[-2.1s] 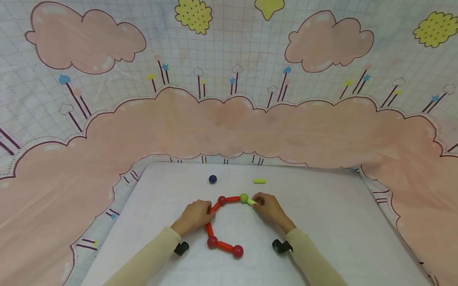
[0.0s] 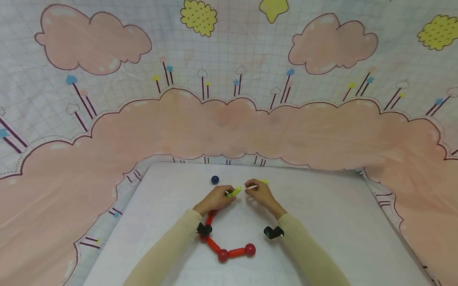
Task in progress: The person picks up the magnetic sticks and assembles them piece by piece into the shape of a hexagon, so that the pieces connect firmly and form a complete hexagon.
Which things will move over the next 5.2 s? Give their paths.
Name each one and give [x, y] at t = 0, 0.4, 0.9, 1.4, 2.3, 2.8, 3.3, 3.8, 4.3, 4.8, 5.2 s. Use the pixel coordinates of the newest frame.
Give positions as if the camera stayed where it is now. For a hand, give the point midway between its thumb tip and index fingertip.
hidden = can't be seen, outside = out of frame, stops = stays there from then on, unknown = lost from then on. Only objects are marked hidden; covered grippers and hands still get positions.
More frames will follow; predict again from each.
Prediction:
dark blue magnetic ball: [215, 180] [215, 180] [215, 180] [218, 181] [233, 174] [244, 176] [250, 185] [248, 191] [246, 192] stops
right hand: [240, 188] [230, 186] [217, 179] [211, 183] [227, 173] [239, 175] [246, 183] [245, 189] [244, 189] [255, 184] [259, 183]

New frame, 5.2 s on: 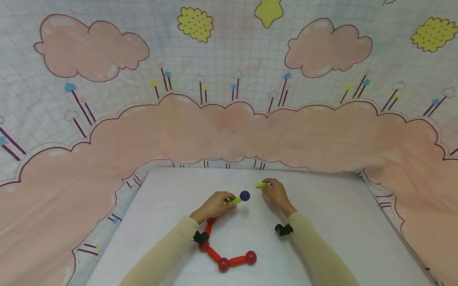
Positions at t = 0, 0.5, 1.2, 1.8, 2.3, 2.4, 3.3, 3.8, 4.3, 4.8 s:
dark blue magnetic ball: [245, 196] [244, 196] [243, 196] [243, 195] [243, 194] [243, 194] [245, 195] [248, 201] [250, 206] [250, 206]
lime green magnetic stick: [261, 186] [262, 185] [262, 189] [262, 191] [260, 195] [259, 196] [255, 201] [255, 209] [256, 214] [256, 216]
left hand: [232, 204] [231, 204] [230, 204] [230, 204] [229, 203] [229, 203] [229, 203] [229, 205] [230, 202] [236, 219]
right hand: [258, 185] [258, 185] [257, 189] [257, 191] [255, 194] [254, 196] [251, 201] [251, 210] stops

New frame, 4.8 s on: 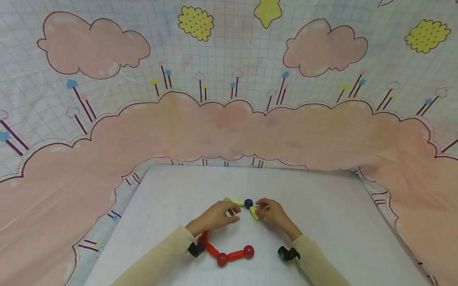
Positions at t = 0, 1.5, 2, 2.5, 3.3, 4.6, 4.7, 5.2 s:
red and green magnetic stick-and-ball chain: [208, 232] [215, 212] [226, 199] stops
dark blue magnetic ball: [248, 203] [259, 201] [269, 205] [269, 205] [264, 209] [261, 215] stops
lime green magnetic stick: [254, 213] [261, 213] [269, 216] [266, 217] [258, 218] [252, 221] stops
left hand: [235, 216] [229, 240] [225, 225] [233, 230] [237, 227] [238, 224] [234, 220] [212, 195]
right hand: [251, 208] [251, 200] [264, 203] [261, 216] [252, 218] [250, 218] [252, 214] [256, 214]

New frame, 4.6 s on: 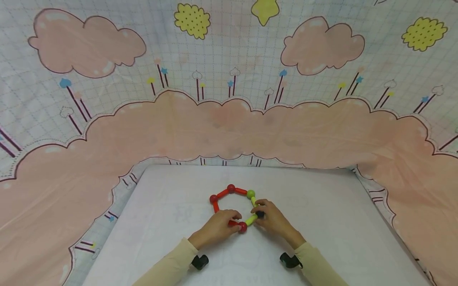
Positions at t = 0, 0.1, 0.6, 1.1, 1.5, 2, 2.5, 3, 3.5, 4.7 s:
red and green magnetic stick-and-ball chain: [225, 199] [225, 199] [225, 201] [227, 202] [231, 202] [234, 201] stops
dark blue magnetic ball: [260, 214] [260, 213] [260, 212] [263, 210] [265, 206] stops
lime green magnetic stick: [251, 220] [252, 220] [252, 220] [257, 219] [261, 217] stops
left hand: [236, 223] [233, 219] [211, 195] [215, 201] [220, 203] [224, 201] [225, 201] [228, 202] stops
right hand: [249, 217] [250, 213] [255, 213] [259, 210] [261, 207] [261, 204] [263, 202] [264, 203] [263, 203] [258, 204]

